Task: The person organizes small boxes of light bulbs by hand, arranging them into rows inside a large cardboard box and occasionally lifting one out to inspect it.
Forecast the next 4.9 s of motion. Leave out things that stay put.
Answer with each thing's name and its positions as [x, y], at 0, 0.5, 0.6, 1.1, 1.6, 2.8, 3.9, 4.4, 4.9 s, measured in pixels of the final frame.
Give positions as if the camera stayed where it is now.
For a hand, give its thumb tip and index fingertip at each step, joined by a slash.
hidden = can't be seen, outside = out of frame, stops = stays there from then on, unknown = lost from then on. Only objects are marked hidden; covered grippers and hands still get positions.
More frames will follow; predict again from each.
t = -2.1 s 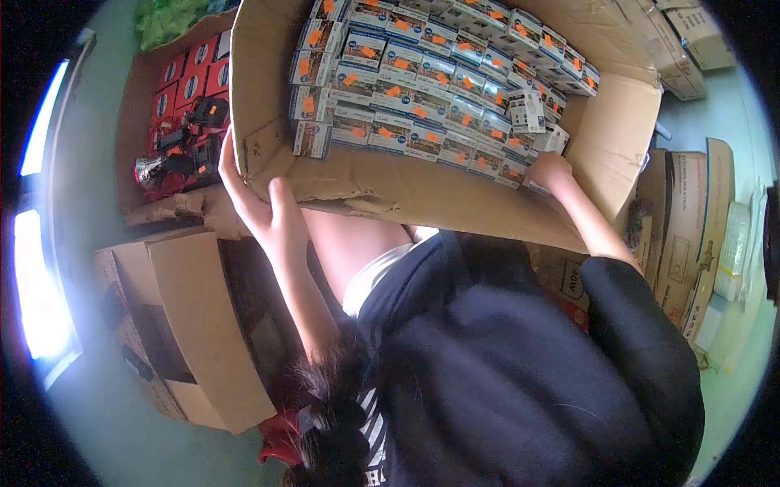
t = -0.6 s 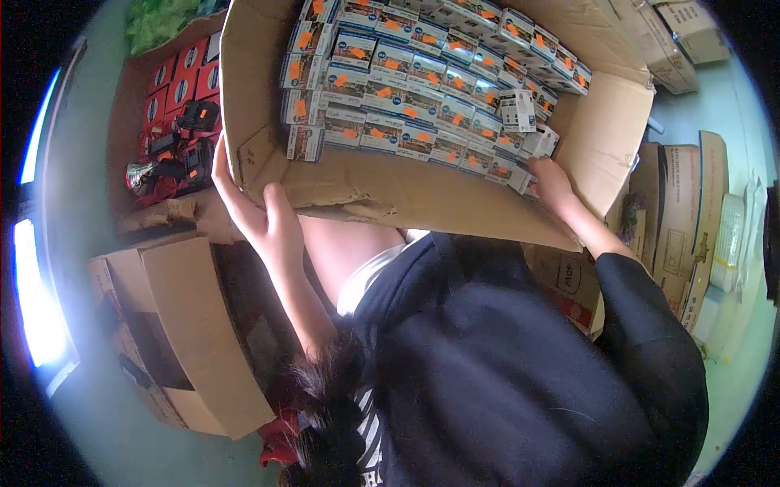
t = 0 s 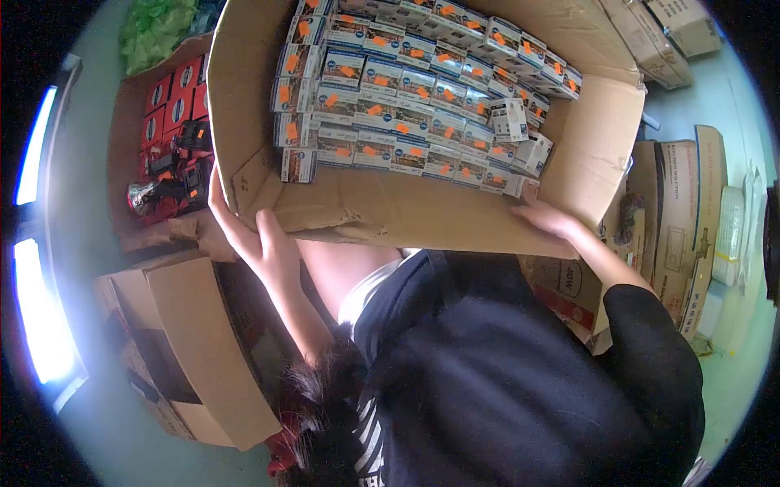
large open cardboard box: [422, 122] [422, 123] [421, 123] [420, 122] [420, 121] [425, 99] stops
small white light bulb box: [508, 119] [508, 119] [508, 119] [508, 119] [508, 119] [510, 116] [408, 131] [396, 127] [392, 122]
small white light bulb box: [531, 153] [531, 153] [531, 153] [531, 153] [536, 153] [504, 181] [502, 175] [494, 172] [490, 168]
left hand: [261, 211]/[219, 165] [261, 209]/[220, 160] [261, 208]/[219, 160] [259, 208]/[221, 158] [255, 202]/[216, 155] [372, 182]/[375, 144] [412, 166]/[382, 105] [381, 155]/[358, 110] [379, 149]/[348, 103]
right hand: [509, 207]/[524, 185] [511, 218]/[515, 216] [511, 214]/[514, 213] [497, 204]/[499, 209] [548, 173]/[557, 136] [497, 150]/[500, 119] [501, 184]/[506, 148] [500, 188]/[502, 158] [498, 188]/[492, 157]

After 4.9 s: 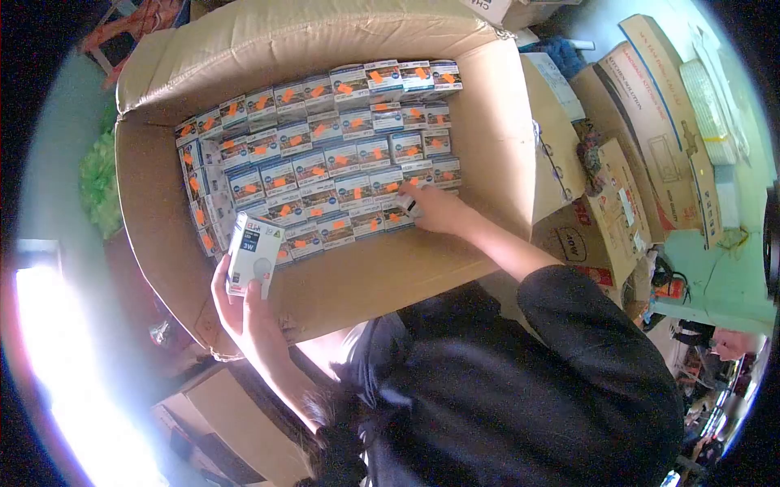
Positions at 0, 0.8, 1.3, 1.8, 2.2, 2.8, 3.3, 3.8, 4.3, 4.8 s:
small white light bulb box: [253, 256] [255, 256] [242, 263] [226, 277] [194, 301] [175, 339] [215, 252] [168, 233] [169, 270] [183, 312]
small white light bulb box: [408, 203] [409, 203] [410, 206] [399, 184] [313, 171] [286, 232] [267, 283] [267, 283] [267, 283] [268, 262]
left hand: [252, 282]/[224, 256] [247, 282]/[222, 256] [252, 285]/[226, 259] [239, 293]/[226, 267] [227, 300]/[219, 279] [236, 291]/[219, 273] [246, 337]/[218, 328] [255, 333]/[205, 339] stops
right hand: [422, 220]/[404, 193] [423, 221]/[402, 193] [418, 221]/[402, 193] [401, 194]/[400, 150] [321, 190]/[313, 149] [251, 213]/[248, 181] [271, 195]/[279, 164] [227, 166]/[203, 143] [240, 178]/[208, 159] [317, 233]/[286, 243]

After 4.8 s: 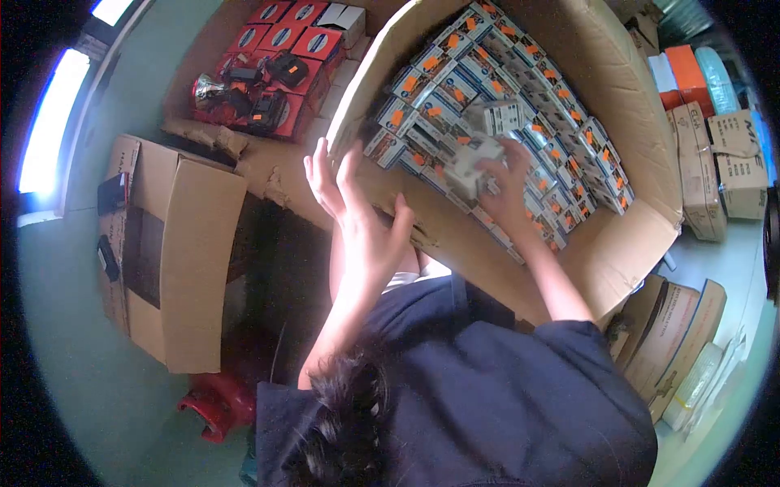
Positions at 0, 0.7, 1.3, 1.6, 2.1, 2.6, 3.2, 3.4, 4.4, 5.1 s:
small white light bulb box: [505, 118] [505, 118] [486, 140] [451, 140] [458, 144] [497, 60] [498, 62] [500, 75] [412, 168] [411, 170]
small white light bulb box: [473, 166] [516, 199] [507, 234] [507, 236] [512, 240] [517, 236] [512, 232] [513, 233] [514, 231] [519, 196]
left hand: [396, 199]/[356, 144] [473, 242]/[483, 181] [485, 248]/[485, 212] [481, 252]/[482, 216] [477, 250]/[490, 224] [482, 253]/[490, 221] [482, 252]/[488, 217] [482, 253]/[489, 217] [478, 249]/[482, 213] [473, 233]/[471, 173]
right hand: [483, 184]/[472, 165] [555, 202]/[534, 161] [494, 155]/[514, 119] [458, 149]/[469, 130] [482, 165]/[479, 130] [486, 71]/[501, 41] [486, 75]/[514, 53] [487, 85]/[512, 64] [413, 178]/[423, 149] [541, 206]/[516, 181]

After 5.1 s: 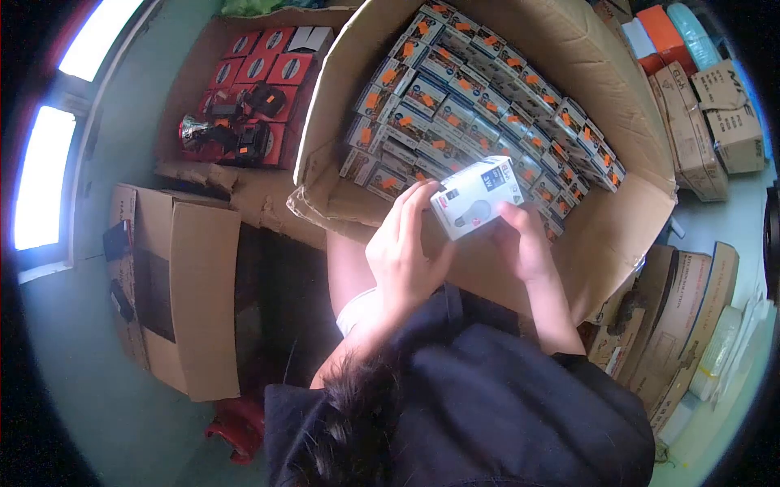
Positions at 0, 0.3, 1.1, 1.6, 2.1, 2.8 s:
large open cardboard box: [485, 136] [485, 136] [485, 136] [484, 147] [483, 159] [503, 127]
small white light bulb box: [478, 197] [417, 142] [401, 147] [401, 150] hidden hidden
left hand: [447, 239]/[431, 182] [446, 243]/[442, 210] [439, 251]/[449, 230] [409, 254]/[410, 239] [424, 236]/[423, 209] [447, 256]/[438, 223]
right hand: [511, 202]/[486, 179] [424, 164]/[427, 122] [406, 162]/[417, 123] [652, 238]/[679, 225] [626, 261]/[648, 253] [654, 226]/[668, 213]

